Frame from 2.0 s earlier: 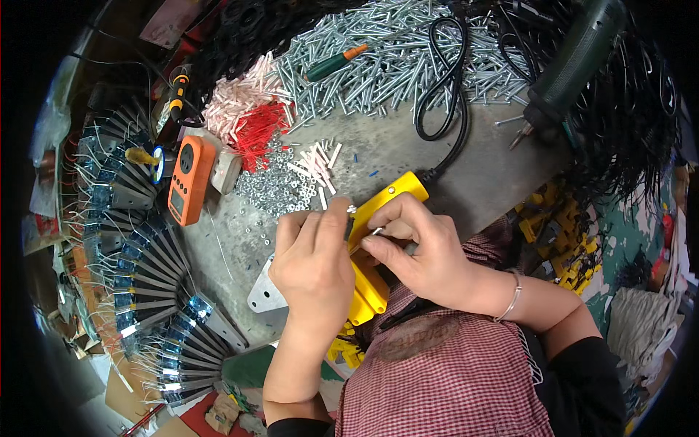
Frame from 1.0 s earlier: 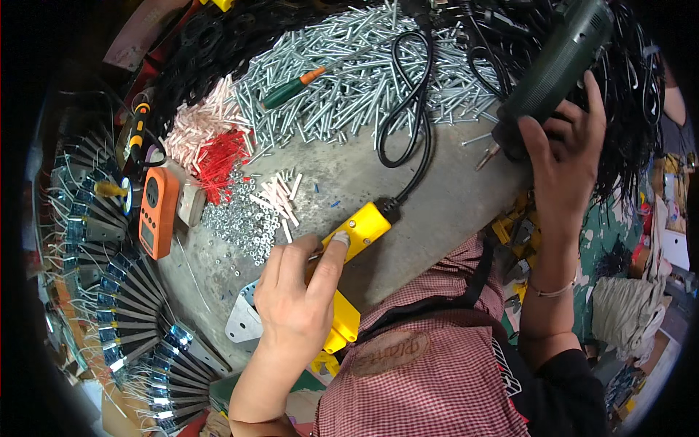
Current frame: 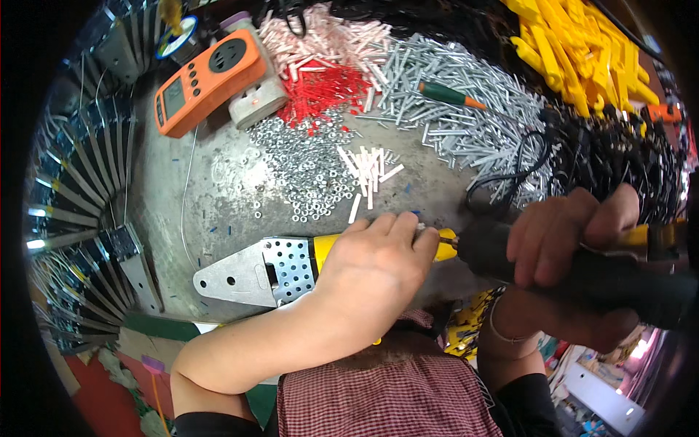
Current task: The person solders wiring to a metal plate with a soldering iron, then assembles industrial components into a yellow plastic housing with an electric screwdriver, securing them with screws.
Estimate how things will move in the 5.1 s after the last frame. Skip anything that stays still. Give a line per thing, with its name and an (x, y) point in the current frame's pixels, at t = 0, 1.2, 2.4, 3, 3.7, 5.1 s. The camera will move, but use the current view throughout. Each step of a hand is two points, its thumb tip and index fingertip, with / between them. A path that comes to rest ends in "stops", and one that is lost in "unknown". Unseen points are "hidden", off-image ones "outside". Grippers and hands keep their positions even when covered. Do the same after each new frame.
yellow heating tool with metal plate and black cord: (333, 258) (343, 252) (359, 214) (366, 209) (372, 212) (343, 277)
dark green electric screwdriver: (584, 275) (544, 325) outside outside (410, 436) (508, 225)
left hand: (404, 275)/(420, 240) (415, 272)/(430, 241) (373, 286)/(398, 263) (381, 285)/(398, 258) (393, 284)/(396, 268) (291, 291)/(280, 280)
right hand: (624, 356)/(599, 222) (563, 408)/(576, 280) outside outside outside/(444, 429) (573, 205)/(545, 177)

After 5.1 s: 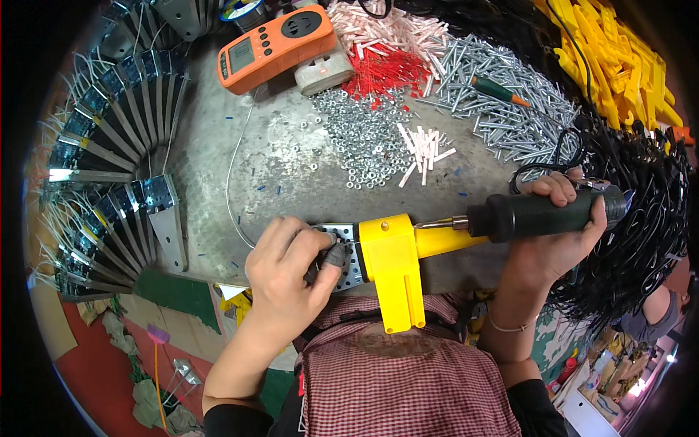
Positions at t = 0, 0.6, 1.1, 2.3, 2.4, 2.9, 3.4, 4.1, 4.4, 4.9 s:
yellow heating tool with metal plate and black cord: (388, 249) (390, 250) (387, 250) (384, 246) (384, 246) (382, 247) (380, 250) (352, 248) (349, 239) (296, 292)
dark green electric screwdriver: (546, 214) (542, 217) (537, 216) (539, 251) (535, 248) (532, 252) (524, 258) (624, 228) (645, 203) (645, 203)
left hand: (332, 259)/(324, 245) (339, 265)/(333, 251) (330, 261)/(339, 238) (306, 235)/(304, 219) (328, 290)/(320, 279) (343, 293)/(336, 288) (337, 283)/(340, 269) (296, 293)/(285, 248) (302, 279)/(302, 234) (273, 298)/(248, 268)
right hand: (603, 202)/(580, 174) (607, 199)/(580, 177) (605, 190)/(577, 173) (602, 238)/(579, 207) (598, 237)/(575, 206) (596, 240)/(572, 219) (603, 247)/(574, 222) (615, 248)/(624, 221) (605, 200)/(621, 189) (632, 63)/(631, 48)

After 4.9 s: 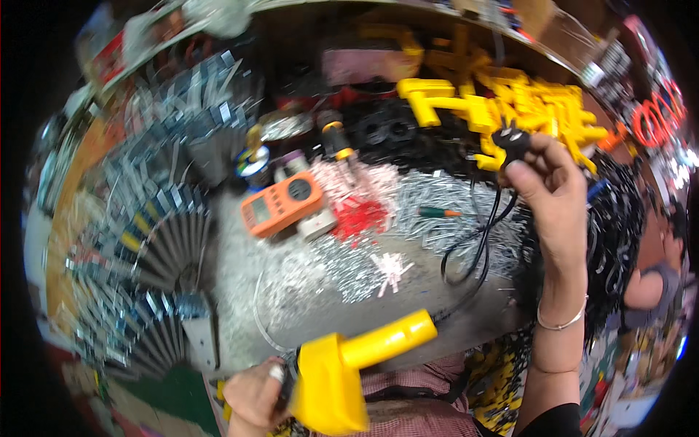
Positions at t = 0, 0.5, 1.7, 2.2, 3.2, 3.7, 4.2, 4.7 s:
yellow heating tool with metal plate and black cord: (325, 366) (283, 304) (275, 304) stops
metal heating plate with white wires: (199, 328) (197, 324) (379, 350) (373, 345) (360, 328) (368, 332) stops
left hand: (299, 385)/(279, 363) (212, 344)/(191, 322) (392, 377)/(399, 327) (412, 361)/(411, 313) (395, 340)/(395, 298) (386, 375)/(366, 341) (328, 401)/(321, 383) (327, 403)/(326, 390)
right hand: (505, 166)/(509, 147) (316, 177)/(318, 161) (432, 174)/(434, 168) (418, 164)/(428, 154) (440, 317)/(447, 309) (445, 343)/(436, 334) (347, 394)/(338, 384) (336, 397)/(336, 393)

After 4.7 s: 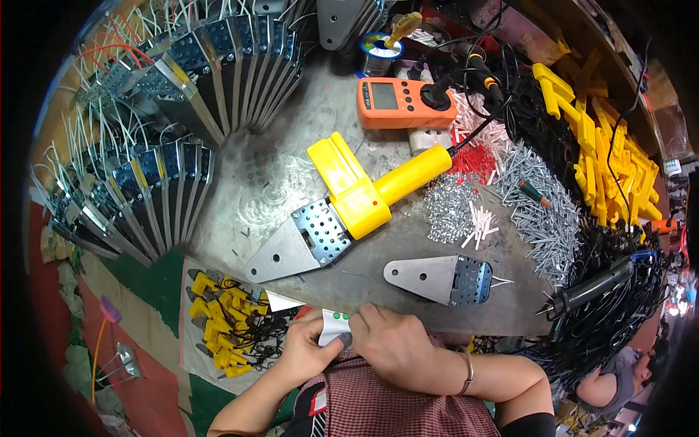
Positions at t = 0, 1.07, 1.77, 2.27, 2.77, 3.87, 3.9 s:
yellow heating tool with metal plate and black cord: (360, 208) (360, 207) (385, 154) (247, 299) hidden hidden hidden
white sheet of green stickers: (336, 326) (349, 319) (349, 319) (349, 319) (349, 319) hidden hidden
left hand: (343, 340)/(347, 324) (322, 274)/(306, 232) (453, 165)/(444, 128) (274, 321)/(277, 300) (254, 323)/(251, 312) (367, 348)/(401, 316) (370, 348)/(406, 311)
right hand: (362, 336)/(366, 332) (442, 90)/(447, 81) unknown

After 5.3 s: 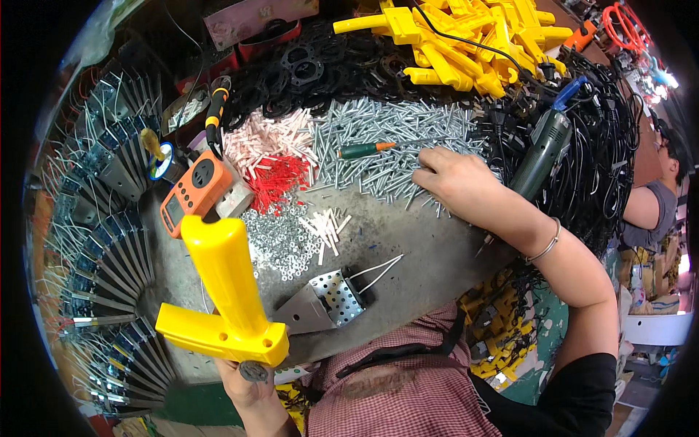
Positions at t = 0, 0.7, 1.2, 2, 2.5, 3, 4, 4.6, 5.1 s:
dark green electric screwdriver: (538, 158) (538, 158) (538, 158) (538, 158) (538, 158) (538, 158) (538, 158) (538, 158) (535, 182)
metal heating plate with white wires: (317, 305) (317, 305) (317, 305) (317, 305) (317, 305) (321, 310) (329, 319) (307, 319) (322, 315)
yellow plastic housing: (235, 317) (250, 321) (261, 299) (313, 288) (290, 278) (314, 271) (383, 277) (378, 275) (388, 270)
long silver screws: hidden hidden (427, 154) (349, 283) (309, 274) hidden hidden hidden hidden
left hand: (246, 367)/(225, 305) (258, 364)/(224, 308) (277, 337)/(239, 287) (325, 314)/(291, 290) (308, 303)/(251, 263) (334, 323)/(309, 280) (366, 334)/(344, 277) (370, 323)/(376, 272) (388, 310)/(414, 275)
right hand: (435, 187)/(427, 180) (419, 198)/(410, 188) (419, 165)/(425, 158) (346, 261)/(347, 242) (308, 276)/(302, 235) (375, 289)/(328, 277) (416, 302)/(411, 263) (384, 312)/(403, 264) (531, 207)/(559, 179)

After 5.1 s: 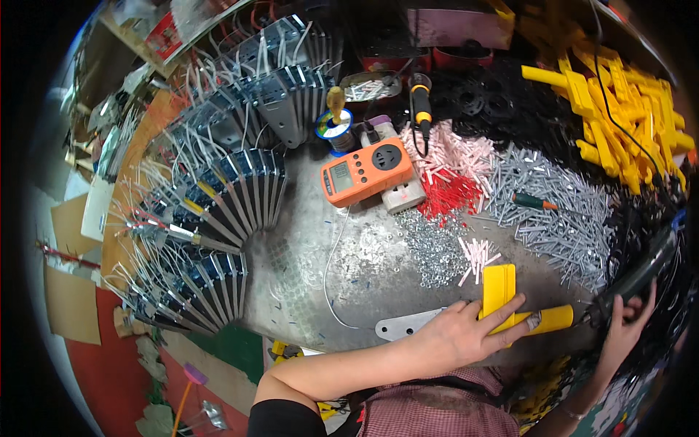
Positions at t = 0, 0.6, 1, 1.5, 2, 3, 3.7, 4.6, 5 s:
dark green electric screwdriver: (633, 279) (598, 290) (586, 292) (578, 296) (581, 299) (586, 296) (585, 303) (579, 332) (581, 329)
metal heating plate with white wires: (431, 326) (422, 322) (419, 323) (419, 327) (419, 327) (422, 329) (422, 332) (409, 325) (409, 325)
yellow plastic housing: (505, 309) (482, 306) (479, 307) (477, 313) stops
left hand: (485, 344)/(524, 322) (455, 350)/(496, 303) (450, 353)/(486, 307) (370, 286)/(382, 264) (408, 302)/(407, 290) (429, 333)/(439, 316) (427, 328)/(436, 314) (381, 276)/(388, 253) (383, 272)/(387, 263)
right hand: (622, 300)/(650, 282) (641, 270)/(619, 247) (630, 279)/(609, 264) (626, 281)/(604, 256) (622, 284)/(607, 261) (628, 278)/(610, 263) (636, 285)/(617, 262) (624, 323)/(613, 298) (624, 320)/(614, 292)

